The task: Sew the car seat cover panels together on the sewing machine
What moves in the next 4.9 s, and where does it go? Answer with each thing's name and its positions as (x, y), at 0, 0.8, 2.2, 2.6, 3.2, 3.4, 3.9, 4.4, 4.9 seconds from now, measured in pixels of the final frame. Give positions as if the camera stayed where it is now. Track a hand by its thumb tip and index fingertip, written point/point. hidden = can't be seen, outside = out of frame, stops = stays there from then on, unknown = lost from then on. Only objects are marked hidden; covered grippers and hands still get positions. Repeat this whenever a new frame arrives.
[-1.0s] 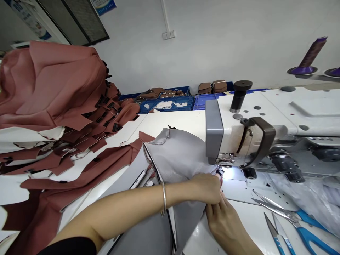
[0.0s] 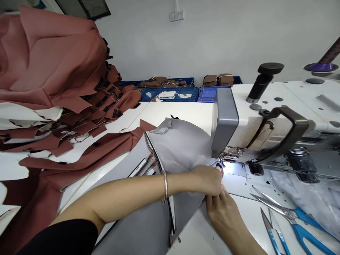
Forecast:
grey-backed seat cover panel with white strips: (162, 171) (165, 170) (158, 170) (163, 198) (161, 200) (164, 201) (170, 181) (167, 190) (169, 175)
maroon leather seat cover panel: (80, 166) (79, 168) hidden (92, 224) (208, 237) (208, 237) (215, 213) (211, 211) (211, 214)
left hand: (216, 187)/(217, 181) (220, 187)/(221, 186) (212, 192)/(211, 189) (214, 194)/(212, 195) (215, 183)/(215, 188) (214, 190)/(214, 194) (218, 187)/(218, 194) (215, 174)/(215, 177) (219, 180)/(216, 180)

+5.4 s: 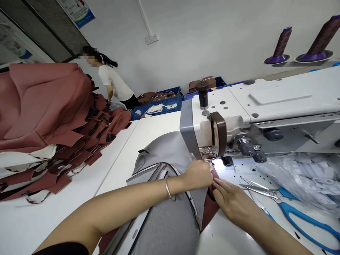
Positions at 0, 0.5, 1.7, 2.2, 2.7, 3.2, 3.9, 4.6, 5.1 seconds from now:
grey-backed seat cover panel with white strips: (165, 202) (158, 201) (159, 184) (159, 180) (152, 191) (158, 192) (165, 184) (152, 177) (156, 186)
maroon leather seat cover panel: (209, 207) (209, 185) (197, 244) (197, 239) (198, 232) (207, 242) (207, 232) outside outside
left hand: (208, 174)/(208, 175) (206, 179)/(205, 177) (213, 182)/(208, 183) (211, 179)/(208, 182) (198, 196)/(200, 179) (212, 213)/(214, 198) (212, 197)/(211, 195) (189, 211)/(197, 192) unknown
right hand: (218, 192)/(214, 195) (201, 217)/(193, 202) (215, 214)/(211, 216) (215, 208)/(211, 207) (214, 209)/(210, 200) (213, 222)/(205, 208) (213, 209)/(203, 196) outside unknown

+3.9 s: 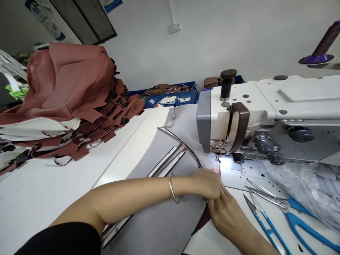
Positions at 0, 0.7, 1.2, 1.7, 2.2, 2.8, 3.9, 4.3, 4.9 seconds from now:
grey-backed seat cover panel with white strips: (170, 170) (159, 160) (161, 169) (164, 178) (168, 173) (173, 169) (172, 166) (174, 165) (175, 164)
maroon leather seat cover panel: (203, 220) outside (172, 242) (210, 227) (196, 243) (198, 235) (209, 229) (213, 232) (197, 252)
left hand: (214, 191)/(213, 189) (190, 197)/(200, 182) unknown
right hand: (213, 202)/(204, 188) (146, 250)/(146, 235) unknown

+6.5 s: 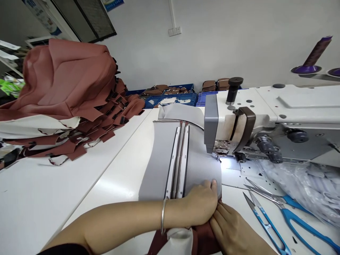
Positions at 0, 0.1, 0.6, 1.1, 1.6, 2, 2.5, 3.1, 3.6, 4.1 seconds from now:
grey-backed seat cover panel with white strips: (178, 157) (179, 155) (182, 146) (181, 147) (182, 143) (181, 141) (179, 135) (182, 139) (183, 138) (183, 136)
maroon leather seat cover panel: (202, 239) (202, 237) (205, 217) (200, 228) (192, 227) (182, 226) (207, 219) (210, 217) (208, 212) (210, 210)
left hand: (209, 201)/(216, 182) (210, 197)/(215, 181) (211, 179)/(216, 170) (215, 185)/(215, 187) (217, 177)/(216, 177) (210, 172)/(214, 174) (211, 173)/(214, 172) (211, 176)/(213, 176) (212, 174)/(216, 169) (215, 169)/(216, 168)
right hand: (216, 225)/(210, 226) (216, 223)/(206, 219) (219, 204)/(209, 195) (219, 205)/(209, 195) (219, 194)/(210, 183) (207, 226)/(197, 212) (235, 207)/(221, 204) (224, 207)/(217, 204) (223, 205)/(216, 202) (224, 196)/(216, 191)

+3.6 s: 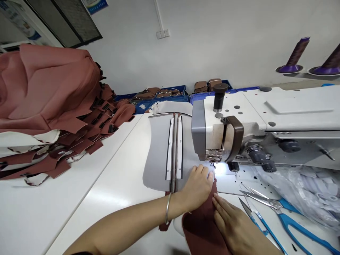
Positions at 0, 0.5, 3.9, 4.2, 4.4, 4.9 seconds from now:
grey-backed seat cover panel with white strips: (174, 145) (175, 143) (178, 138) stops
maroon leather seat cover panel: (205, 228) (206, 225) (161, 233) (174, 205) (170, 206) (181, 211)
left hand: (208, 182)/(211, 176) (210, 176)/(211, 175) (193, 204)/(190, 210) (205, 220)/(202, 223) (207, 209)/(206, 209) unknown
right hand: (220, 219)/(212, 215) (221, 207)/(213, 201) unknown

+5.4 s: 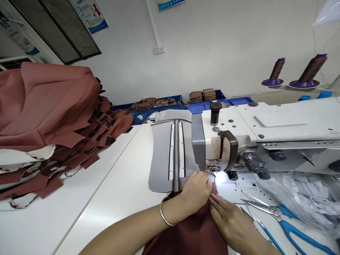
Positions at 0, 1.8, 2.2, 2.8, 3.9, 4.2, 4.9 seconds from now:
grey-backed seat cover panel with white strips: (176, 151) hidden (163, 165) (156, 179) (157, 172) (153, 171) (156, 170)
maroon leather seat cover panel: (194, 230) (195, 242) (195, 252) outside outside (191, 254) outside
right hand: (215, 215)/(207, 207) (213, 211)/(204, 202) (213, 212)/(206, 199) (214, 250)/(206, 231) (212, 211)/(205, 200) (213, 253)/(203, 234) (208, 243)/(198, 230)

